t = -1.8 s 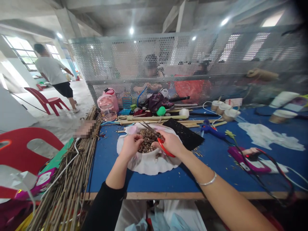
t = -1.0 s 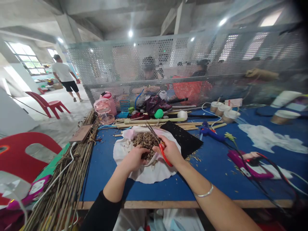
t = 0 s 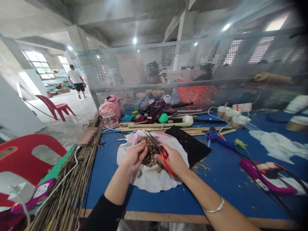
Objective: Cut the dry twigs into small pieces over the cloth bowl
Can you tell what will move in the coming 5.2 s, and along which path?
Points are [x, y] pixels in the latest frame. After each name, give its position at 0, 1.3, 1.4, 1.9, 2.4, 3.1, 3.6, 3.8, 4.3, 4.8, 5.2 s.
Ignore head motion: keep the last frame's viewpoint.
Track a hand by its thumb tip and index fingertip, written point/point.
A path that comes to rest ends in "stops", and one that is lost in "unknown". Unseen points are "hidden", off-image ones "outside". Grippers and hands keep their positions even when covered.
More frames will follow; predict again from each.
left hand: [144, 146]/[144, 141] [146, 146]/[145, 144] [147, 146]/[146, 144] [144, 146]/[146, 145] [145, 148]/[145, 140] [145, 145]/[145, 142] [148, 144]/[147, 147] [150, 147]/[150, 147] [148, 151]/[151, 151] [148, 148]/[148, 151] [147, 153]/[148, 151]
right hand: [155, 155]/[157, 146] [151, 164]/[153, 148] [151, 163]/[154, 148] [151, 163]/[154, 148] [154, 158]/[157, 145] [154, 158]/[156, 145] [152, 161]/[155, 147] [151, 164]/[154, 147] [153, 163]/[155, 149] [154, 163]/[155, 154] [156, 157]/[159, 145]

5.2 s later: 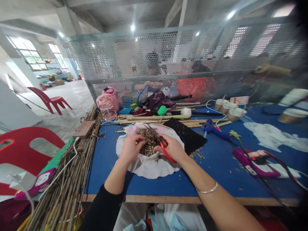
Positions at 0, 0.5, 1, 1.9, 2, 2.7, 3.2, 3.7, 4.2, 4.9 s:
red-handled scissors: [160, 141] [162, 139] [156, 144] [155, 146] [155, 146] [153, 145] [154, 143] [154, 144] stops
small bunch of dry twigs: [144, 141] [150, 149] [143, 138] [145, 140] [145, 140] [145, 140] [144, 139] [144, 139] [144, 140] [142, 139]
left hand: [146, 144]/[147, 141] [153, 152]/[155, 151] [144, 136]/[143, 135] [147, 136]/[144, 139] [147, 135]/[144, 139] [148, 136]/[146, 140] [146, 135]/[144, 137] unknown
right hand: [155, 147]/[157, 136] [156, 145]/[159, 135] [151, 154]/[152, 139] [149, 156]/[150, 142] [149, 155]/[150, 143] [146, 153]/[149, 142] [149, 151]/[151, 141] [148, 154]/[151, 139] [149, 153]/[152, 140] [148, 151]/[150, 146]

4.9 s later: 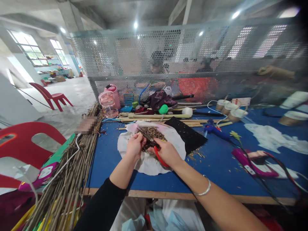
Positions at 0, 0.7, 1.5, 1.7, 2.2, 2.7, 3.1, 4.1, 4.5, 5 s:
red-handled scissors: [154, 143] [157, 142] [159, 141] [158, 142] [158, 142] [157, 144] [160, 142] [166, 137] [163, 138] [163, 139]
small bunch of dry twigs: [143, 137] [143, 135] [145, 134] [145, 134] [147, 137] [147, 137] [142, 134] [152, 141] [150, 142] [144, 136]
left hand: [145, 131]/[143, 136] [143, 133]/[144, 134] [145, 133]/[147, 134] [145, 134]/[148, 135] [149, 138]/[152, 142] [148, 137]/[149, 143] [144, 135]/[144, 133] [153, 151]/[156, 144] [151, 145]/[152, 145] [143, 133]/[143, 131]
right hand: [150, 149]/[151, 144] [152, 146]/[154, 141] [153, 146]/[156, 138] [152, 148]/[155, 137] [151, 152]/[154, 137] [151, 150]/[153, 143] [154, 147]/[156, 138] [160, 139]/[161, 134] [158, 141]/[159, 135] [157, 142]/[159, 135]

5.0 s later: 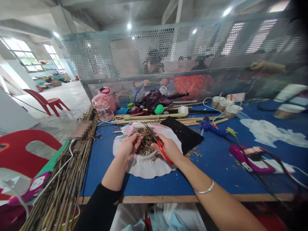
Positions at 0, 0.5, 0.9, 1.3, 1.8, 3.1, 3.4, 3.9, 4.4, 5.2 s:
red-handled scissors: [158, 141] [156, 141] [156, 141] [154, 143] [153, 145] [159, 144] [159, 142] [158, 142] [157, 146] [156, 142]
small bunch of dry twigs: [139, 138] [140, 138] [141, 139] [142, 138] [143, 141] [134, 137] [144, 144] [148, 145] [145, 146] [139, 138]
left hand: [138, 135]/[138, 133] [140, 138]/[139, 132] [142, 136]/[141, 135] [143, 135]/[143, 138] [146, 138]/[147, 139] [137, 140]/[138, 133] [146, 146]/[149, 143] [150, 147]/[152, 147] [146, 147]/[148, 147] [138, 135]/[140, 132]
right hand: [152, 144]/[154, 137] [151, 145]/[153, 137] [151, 146]/[153, 137] [148, 152]/[151, 138] [147, 155]/[149, 138] [151, 149]/[152, 141] [153, 146]/[153, 140] [152, 147]/[153, 139] [151, 150]/[152, 142] [151, 147]/[153, 139]

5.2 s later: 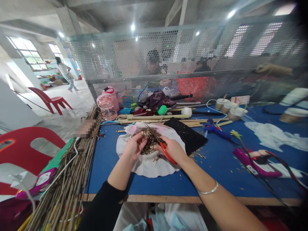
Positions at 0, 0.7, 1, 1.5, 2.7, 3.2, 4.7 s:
red-handled scissors: [160, 142] [157, 145] [157, 144] [157, 146] [158, 148] [158, 146] [158, 137]
small bunch of dry twigs: [143, 138] [145, 139] [146, 139] [146, 140] [146, 143] [146, 142] [141, 130]
left hand: [142, 135]/[144, 132] [147, 137]/[147, 139] [147, 140]/[148, 143] [147, 140]/[147, 145] [146, 142]/[146, 146] [145, 139]/[146, 142] [142, 129]/[144, 132]
right hand: [155, 147]/[157, 139] [152, 154]/[155, 142] [152, 154]/[154, 140] [152, 154]/[154, 147] [153, 155]/[155, 144] [154, 151]/[156, 146] [151, 142]/[153, 137]

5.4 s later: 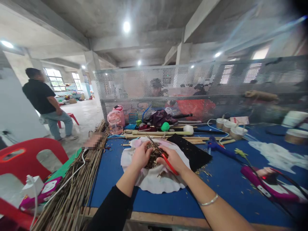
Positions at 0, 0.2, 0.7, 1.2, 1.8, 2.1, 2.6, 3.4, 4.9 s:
red-handled scissors: [161, 153] [162, 153] [161, 152] [161, 153] [161, 153] [161, 154] [159, 152] [160, 152] [173, 145]
small bunch of dry twigs: [150, 148] [150, 148] [151, 147] [149, 146] [150, 145] [150, 146] [151, 147] [151, 148] [153, 154]
left hand: [152, 148]/[153, 145] [151, 147]/[152, 150] [152, 143]/[151, 141] [153, 142]/[152, 144] [153, 142]/[152, 142] [153, 142]/[152, 142] [154, 144]/[153, 143] [155, 145]/[153, 147] [153, 156]/[155, 154]
right hand: [156, 159]/[156, 149] [156, 159]/[157, 148] [156, 156]/[156, 147] [155, 157]/[156, 148] [155, 157]/[155, 150] [155, 159]/[155, 148] [154, 160]/[156, 146] [155, 161]/[156, 147] [167, 145]/[168, 140]

